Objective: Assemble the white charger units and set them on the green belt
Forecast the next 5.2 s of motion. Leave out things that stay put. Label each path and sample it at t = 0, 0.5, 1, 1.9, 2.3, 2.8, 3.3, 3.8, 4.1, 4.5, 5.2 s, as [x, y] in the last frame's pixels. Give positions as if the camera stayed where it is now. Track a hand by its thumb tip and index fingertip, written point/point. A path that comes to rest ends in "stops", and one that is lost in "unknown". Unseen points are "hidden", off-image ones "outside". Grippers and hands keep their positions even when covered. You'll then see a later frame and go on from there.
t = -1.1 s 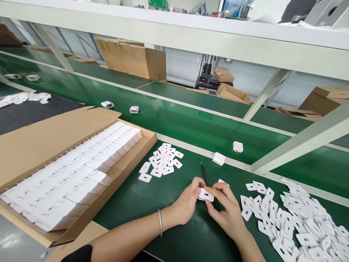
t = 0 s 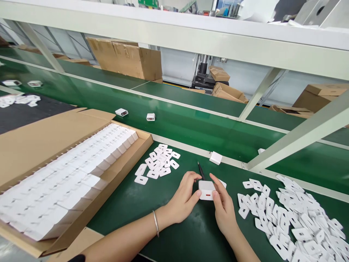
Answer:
white charger body: [206, 189] [207, 190] [206, 191] [207, 189] [210, 184] [217, 180] [217, 185] [211, 194] [208, 192] [205, 195] [205, 195]
white slotted cover plate: [207, 195] [207, 198] [206, 199] [207, 195] [208, 189] [215, 185] [216, 190] [210, 204] [207, 202] [206, 203] [203, 203]
white charger body: [122, 112] [122, 112] [122, 112] [122, 112] [122, 112] [186, 131] [197, 157] [192, 157] stops
left hand: [201, 190]/[203, 181] [203, 191]/[204, 184] [202, 191]/[203, 187] [206, 193]/[206, 184] [200, 175]/[204, 170] [188, 134]/[186, 129] [198, 164]/[199, 156] [206, 195]/[209, 184] [204, 193]/[207, 183] [207, 196]/[209, 191] [203, 194]/[208, 191]
right hand: [212, 189]/[208, 175] [212, 193]/[208, 180] [209, 192]/[205, 186] [211, 190]/[209, 192] [212, 183]/[211, 186] [219, 180]/[219, 182] [222, 184]/[218, 189] [216, 195]/[212, 194] [213, 195]/[210, 193] [203, 199]/[208, 195] [209, 196]/[208, 196]

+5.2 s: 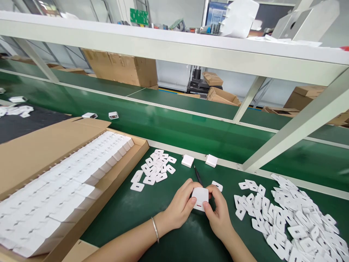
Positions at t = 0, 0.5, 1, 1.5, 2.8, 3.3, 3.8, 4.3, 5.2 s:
white charger body: [200, 197] [204, 191] [190, 188] [103, 174] hidden hidden hidden hidden hidden
white charger body: [188, 161] [188, 161] [188, 161] [188, 161] [187, 159] [196, 187] [198, 188] [199, 194] [200, 194]
white slotted cover plate: [217, 186] [217, 186] [217, 186] [217, 186] [221, 183] [220, 180] [216, 184] [203, 192] [200, 198]
left hand: [197, 196]/[204, 193] [188, 179]/[199, 174] [194, 196]/[193, 180] [110, 174]/[111, 170] [189, 160]/[192, 154] [200, 195]/[204, 181] [200, 194]/[207, 184] [205, 197]/[210, 190] [201, 197]/[208, 186]
right hand: [204, 198]/[204, 199] [202, 196]/[205, 186] [195, 202]/[198, 185] [218, 185]/[222, 178] [225, 184]/[219, 180] [222, 180]/[220, 175] [220, 182]/[218, 181] [206, 192]/[202, 193] [204, 192]/[201, 190]

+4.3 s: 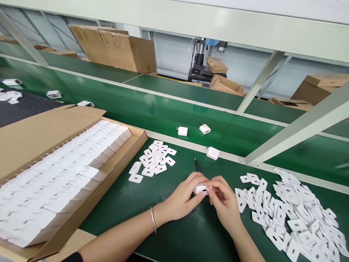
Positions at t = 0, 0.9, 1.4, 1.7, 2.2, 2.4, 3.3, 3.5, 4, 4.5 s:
white charger body: [201, 189] [202, 189] [203, 185] [198, 176] [192, 168] [193, 172] [200, 182] stops
white slotted cover plate: [205, 188] [202, 194] [203, 189] [200, 179] [194, 171] [195, 175] [198, 188] stops
white charger body: [183, 131] [183, 131] [183, 131] [183, 131] [228, 156] [227, 165] [229, 168] stops
left hand: [206, 192]/[212, 184] [203, 192]/[210, 181] [202, 186]/[208, 181] [198, 175]/[203, 172] [193, 166]/[199, 166] [192, 169]/[199, 169] [196, 183]/[204, 181] [196, 181]/[203, 180] [200, 183]/[205, 177] [195, 178]/[204, 176]
right hand: [208, 187]/[204, 187] [206, 186]/[202, 184] [206, 185]/[206, 184] [213, 165]/[210, 164] [228, 157]/[229, 151] [225, 164]/[225, 158] [202, 183]/[198, 177] [201, 181]/[197, 177] [206, 180]/[198, 174] [202, 180]/[199, 175]

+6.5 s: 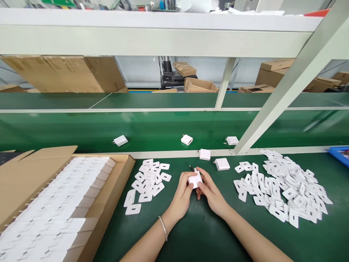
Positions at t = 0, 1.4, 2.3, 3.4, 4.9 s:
white charger body: [195, 180] [197, 186] [188, 178] [189, 180] [198, 188]
white slotted cover plate: hidden [197, 191] [189, 179] [189, 183] [198, 192]
left hand: [192, 180]/[197, 176] [193, 184]/[202, 180] [189, 175]/[192, 172] [187, 179]/[192, 174] [195, 186]/[201, 185]
right hand: [199, 180]/[196, 168] [199, 184]/[196, 181] [198, 159]/[195, 155] [197, 179]/[193, 173] [199, 185]/[197, 183]

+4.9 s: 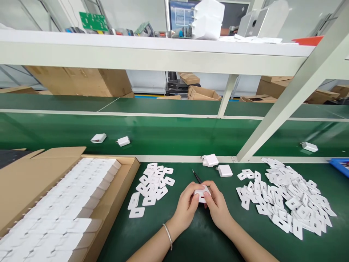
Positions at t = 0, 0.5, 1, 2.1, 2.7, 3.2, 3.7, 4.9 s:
white charger body: [202, 194] [201, 194] [202, 193] [200, 192] [201, 190] [199, 188] [111, 185] [99, 200]
left hand: [199, 192]/[205, 191] [205, 196]/[205, 190] [199, 190]/[206, 188] [196, 190]/[201, 191] [198, 192]/[199, 189] [193, 181]/[196, 180] [117, 186]/[112, 176] [101, 197]/[99, 193]
right hand: [203, 190]/[200, 189] [207, 188]/[200, 190] [204, 189]/[201, 188] [199, 197]/[202, 186] [203, 193]/[201, 185] [203, 191]/[200, 177] [232, 169]/[236, 164] [223, 180]/[224, 180]

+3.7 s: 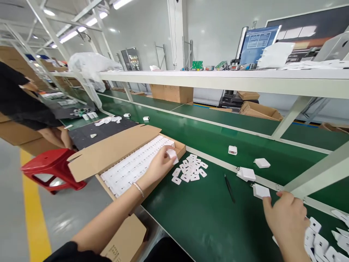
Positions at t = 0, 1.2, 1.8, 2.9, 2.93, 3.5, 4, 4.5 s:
white charger body: [172, 154] [160, 163] hidden hidden hidden hidden hidden hidden
white charger body: [248, 173] [248, 173] [248, 173] [239, 169] [237, 170] [226, 189] stops
white slotted cover plate: hidden hidden hidden [245, 195] [246, 194] [247, 192] [233, 192] [230, 195]
left hand: [175, 156]/[173, 150] [161, 162]/[160, 159] [161, 167]/[161, 168] [241, 175]/[243, 166] [239, 176]/[242, 168] [229, 199]/[235, 188] [231, 194]/[235, 187] [228, 189]/[235, 190]
right hand: [269, 194]/[278, 193] [256, 204]/[257, 206] [258, 207]/[256, 202] [250, 193]/[247, 195] [252, 193]/[248, 194] [253, 190]/[250, 190] [240, 189]/[240, 198] [234, 192]/[240, 204]

